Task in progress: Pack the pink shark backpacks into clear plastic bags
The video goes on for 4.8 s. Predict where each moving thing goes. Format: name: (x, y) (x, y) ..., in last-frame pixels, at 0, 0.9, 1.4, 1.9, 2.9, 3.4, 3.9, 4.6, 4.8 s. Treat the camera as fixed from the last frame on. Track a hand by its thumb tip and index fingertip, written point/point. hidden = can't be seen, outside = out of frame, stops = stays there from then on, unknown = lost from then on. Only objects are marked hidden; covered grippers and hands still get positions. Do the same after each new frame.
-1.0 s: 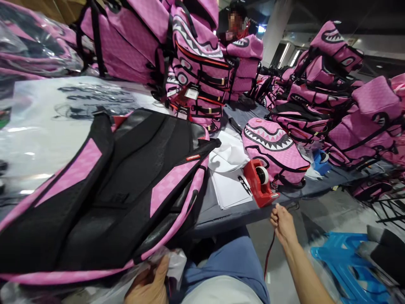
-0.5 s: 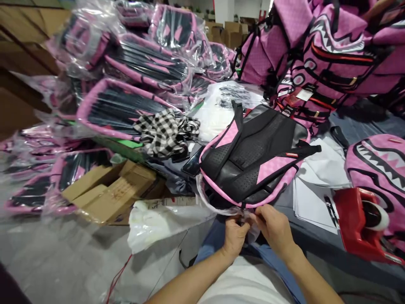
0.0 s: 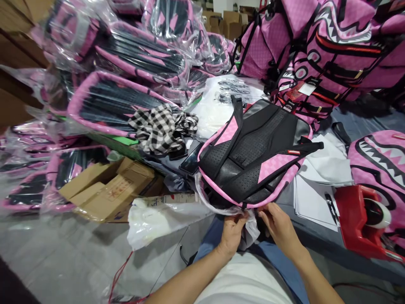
pink and black shark backpack: (253, 155) (255, 161) (270, 173) (266, 165) (263, 169) (264, 177) (261, 172) (269, 174) (265, 171)
left hand: (248, 212)/(249, 214) (248, 214)/(243, 205) (219, 144)/(217, 144) (234, 101)/(231, 105) (251, 72)/(243, 79) (270, 119)/(268, 112) (308, 145)/(314, 145) (310, 138)/(316, 134) (303, 147)/(302, 153)
right hand: (259, 210)/(256, 214) (252, 210)/(247, 215) unknown

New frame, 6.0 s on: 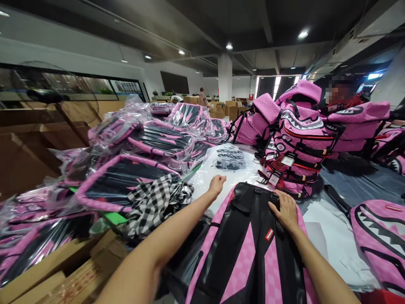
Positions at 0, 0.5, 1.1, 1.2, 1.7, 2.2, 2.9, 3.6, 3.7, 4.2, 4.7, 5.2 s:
pink and black shark backpack: (253, 249) (253, 252) (254, 256) (250, 262) (252, 272) (257, 268) (258, 268) (252, 255) (254, 256) (256, 260) (255, 281) (260, 257)
left hand: (227, 176)/(225, 181) (213, 206)/(204, 209) (244, 194)/(247, 191) (240, 199)/(245, 195) (243, 205)/(246, 207) (261, 217)/(258, 204) (246, 207)/(247, 197) outside outside (259, 253)/(263, 231) (257, 276)/(260, 245) (268, 239)/(261, 214)
right hand: (270, 201)/(273, 192) (274, 199)/(275, 190) (272, 208)/(274, 199) (271, 215)/(273, 206) (264, 210)/(267, 205) (267, 203)/(267, 199) (276, 206)/(274, 195) (255, 244)/(247, 231) (256, 242)/(249, 231) outside outside/(237, 302) (263, 208)/(264, 209)

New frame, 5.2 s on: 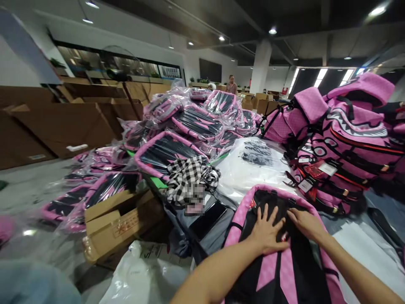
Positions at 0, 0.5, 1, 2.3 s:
pink and black shark backpack: (278, 258) (269, 219) (275, 220) (282, 300)
clear plastic bag: (253, 165) (249, 164) (247, 164) (261, 209)
left hand: (293, 244)/(287, 217) (280, 230)/(283, 216) (282, 226)/(287, 218) (266, 270)/(256, 289)
right hand: (288, 211)/(287, 212) (244, 172)/(247, 172) (253, 164)/(256, 166) (276, 218)/(277, 232)

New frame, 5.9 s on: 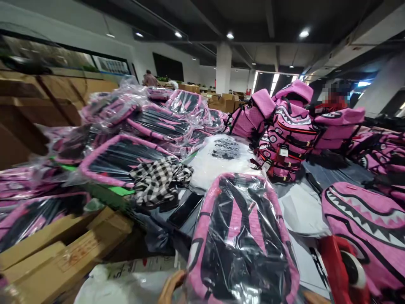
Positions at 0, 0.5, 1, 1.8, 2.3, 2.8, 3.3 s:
pink and black shark backpack: hidden (245, 225) (243, 206) (243, 198) (244, 201) stops
clear plastic bag: hidden (244, 234) (237, 222) (241, 213) (242, 215) (238, 218) (244, 227)
translucent plastic handle wrap: hidden outside (239, 262) stops

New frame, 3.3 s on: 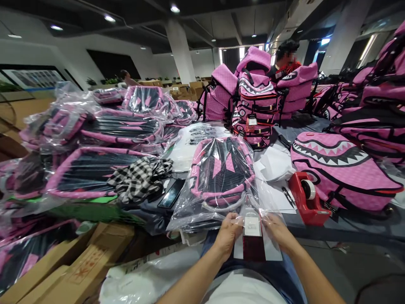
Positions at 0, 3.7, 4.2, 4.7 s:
left hand: (244, 219)/(240, 220) (181, 229)/(184, 237) (165, 232)/(170, 228) (164, 230)/(173, 232)
right hand: (261, 214)/(253, 215) (275, 204)/(283, 218) unknown

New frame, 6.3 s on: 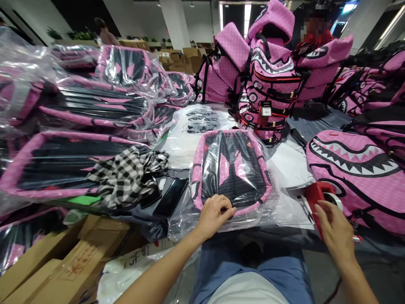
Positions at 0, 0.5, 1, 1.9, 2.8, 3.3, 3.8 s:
left hand: (235, 209)/(230, 216) (235, 209)/(228, 214) (235, 209)/(228, 214) (236, 210)/(229, 213) (206, 206)/(203, 212) stops
right hand: (317, 206)/(316, 203) (349, 230)/(347, 231) (363, 256)/(363, 260) (248, 201)/(249, 190) (262, 223)/(255, 208) unknown

